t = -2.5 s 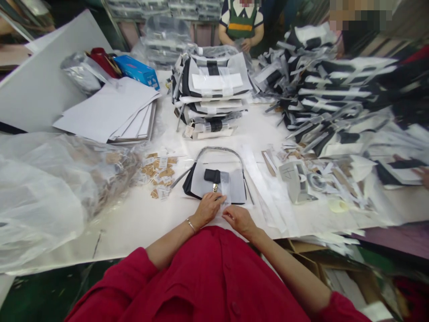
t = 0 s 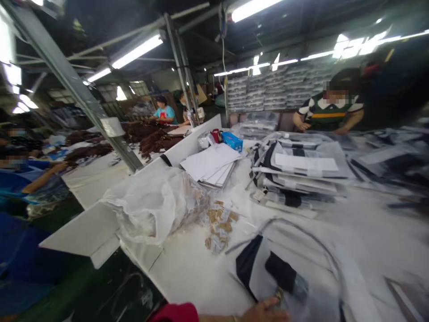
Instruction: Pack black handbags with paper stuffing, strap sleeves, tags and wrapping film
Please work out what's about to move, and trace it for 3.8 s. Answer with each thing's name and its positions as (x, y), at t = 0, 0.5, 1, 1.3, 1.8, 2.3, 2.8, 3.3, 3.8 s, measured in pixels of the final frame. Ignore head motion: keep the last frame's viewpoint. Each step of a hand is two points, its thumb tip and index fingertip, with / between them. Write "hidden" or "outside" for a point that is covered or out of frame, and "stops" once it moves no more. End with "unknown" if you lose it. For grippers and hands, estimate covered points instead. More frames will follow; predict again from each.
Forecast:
black handbag with gold clasp: (278, 276) (281, 279) (283, 284) (280, 277) (287, 281) (288, 286) (288, 286) (287, 285) (286, 282)
translucent wrapping strip: (300, 293) (293, 311) (296, 315) (295, 307) (299, 318) (301, 321) (302, 321) (303, 312) (302, 312)
left hand: outside/(282, 318) outside outside outside outside outside outside outside/(299, 313) outside/(299, 301)

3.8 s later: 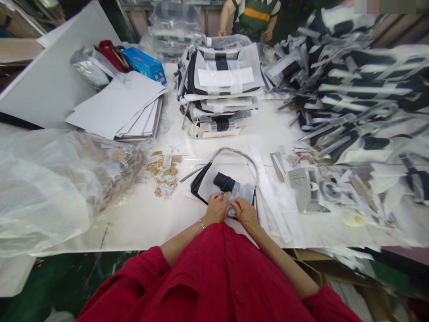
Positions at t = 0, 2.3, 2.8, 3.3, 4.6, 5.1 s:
left hand: (230, 206)/(231, 193) (225, 216)/(232, 212) (225, 216)/(233, 211) (230, 219)/(235, 214) unknown
right hand: (234, 202)/(234, 206) (342, 208)/(337, 214) (338, 213)/(334, 215) (316, 223)/(319, 226) unknown

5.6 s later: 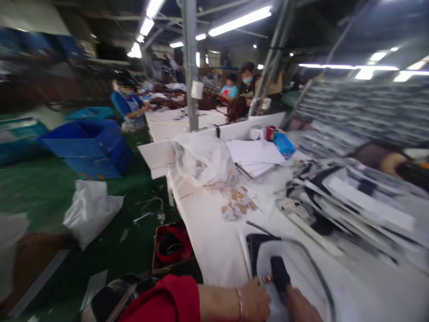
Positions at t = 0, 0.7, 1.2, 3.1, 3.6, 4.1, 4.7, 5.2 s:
black handbag with gold clasp: (275, 276) (278, 278) (279, 279) hidden hidden (293, 277) (292, 262) (290, 252)
translucent wrapping strip: hidden (286, 302) (295, 300) hidden hidden hidden (308, 279) (305, 266)
left hand: (264, 304)/(262, 302) (264, 248)/(263, 244) (253, 265)/(255, 267) unknown
right hand: (276, 293)/(277, 291) outside/(277, 320) (259, 293)/(258, 278) unknown

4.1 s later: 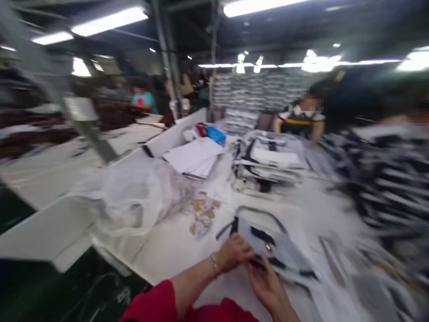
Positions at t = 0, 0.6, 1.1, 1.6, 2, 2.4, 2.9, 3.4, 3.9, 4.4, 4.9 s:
black handbag with gold clasp: (269, 248) (264, 233) (259, 226) (252, 214) (245, 206) (242, 205) (239, 205) (240, 204) (239, 204) (245, 201) (253, 233)
translucent wrapping strip: hidden (277, 237) (271, 229) (260, 211) (250, 204) (248, 203) (245, 202) (245, 202) (245, 202) (251, 198) (266, 234)
translucent wrapping strip: hidden (321, 295) (323, 289) (246, 270) (252, 266) (265, 256) (270, 268) (261, 256) (247, 241) (238, 249) (251, 225)
left hand: (249, 260)/(252, 254) (238, 237)/(241, 230) (235, 233)/(236, 225) (230, 226)/(228, 217) (225, 222)/(221, 214) (224, 223)/(220, 214) (223, 222)/(218, 214) (223, 223)/(218, 214) (222, 223)/(217, 214) (225, 218)/(223, 211) (229, 242)/(236, 243)
right hand: (235, 242)/(234, 238) outside (337, 314)/(336, 321) (250, 280)/(250, 286) (275, 250)/(281, 247) (286, 243)/(287, 247) (302, 251)/(308, 250) (280, 243)/(281, 245) (258, 222)/(259, 213) (248, 242)/(247, 228) (247, 236)/(243, 234)

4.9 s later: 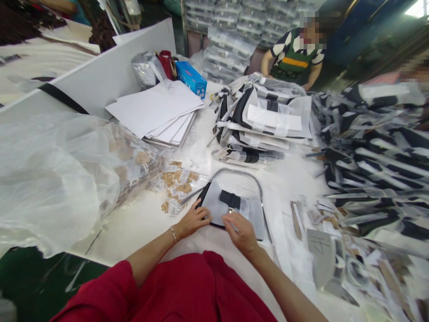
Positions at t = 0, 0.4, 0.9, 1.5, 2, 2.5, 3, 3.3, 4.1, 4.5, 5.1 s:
translucent wrapping strip: (245, 210) (243, 220) (248, 222) (249, 224) (251, 218) (257, 216) (250, 223) stops
translucent wrapping strip: (230, 197) (240, 181) (232, 178) (240, 182) (223, 199) (224, 195) (224, 199) (226, 198) (228, 200) (228, 185) (226, 189)
left hand: (205, 220)/(213, 222) (205, 220)/(212, 219) (212, 217)/(217, 217) (216, 224)/(219, 218) (216, 217)/(219, 210) stops
right hand: (227, 222)/(222, 220) (239, 188)/(249, 182) (234, 179)/(238, 175) (239, 184)/(253, 176) (219, 208)/(217, 209) (230, 191)/(228, 191) (227, 183)/(226, 188) (235, 203)/(227, 188) (236, 203)/(230, 191) (235, 184)/(236, 192) (230, 189)/(229, 194)

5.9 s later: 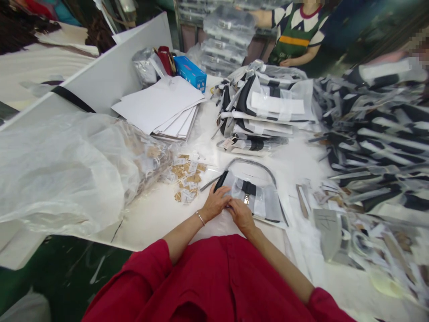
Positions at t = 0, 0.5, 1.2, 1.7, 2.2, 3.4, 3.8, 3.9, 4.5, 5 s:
translucent wrapping strip: (235, 190) (230, 203) (232, 201) (231, 205) (233, 200) (234, 189) (234, 190) (233, 192) (234, 198) (234, 198)
left hand: (228, 202)/(233, 198) (226, 209)/(233, 208) (227, 209)/(235, 209) (227, 207)/(235, 209) (227, 211)/(232, 211) (229, 202)/(229, 204) (223, 206)/(233, 205) (222, 207)/(233, 205) (231, 214)/(231, 211) (230, 204)/(230, 208)
right hand: (228, 207)/(225, 204) (233, 230)/(226, 225) (231, 221)/(226, 216) (230, 223)/(227, 225) (234, 217)/(229, 216) (230, 200)/(233, 201) (230, 218)/(230, 216) (230, 219)/(229, 216) (234, 215)/(232, 217) (234, 201)/(235, 203)

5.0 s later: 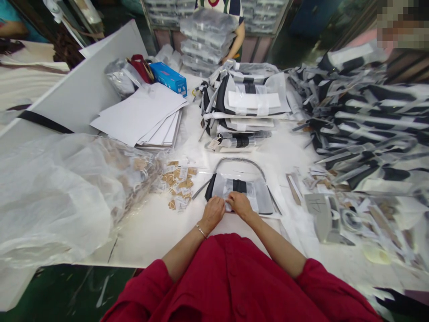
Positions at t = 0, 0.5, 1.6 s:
left hand: (223, 204)/(224, 207) (225, 214)/(230, 210) (224, 216)/(231, 206)
right hand: (227, 200)/(229, 202) (227, 198)/(228, 200) (354, 236)/(349, 236)

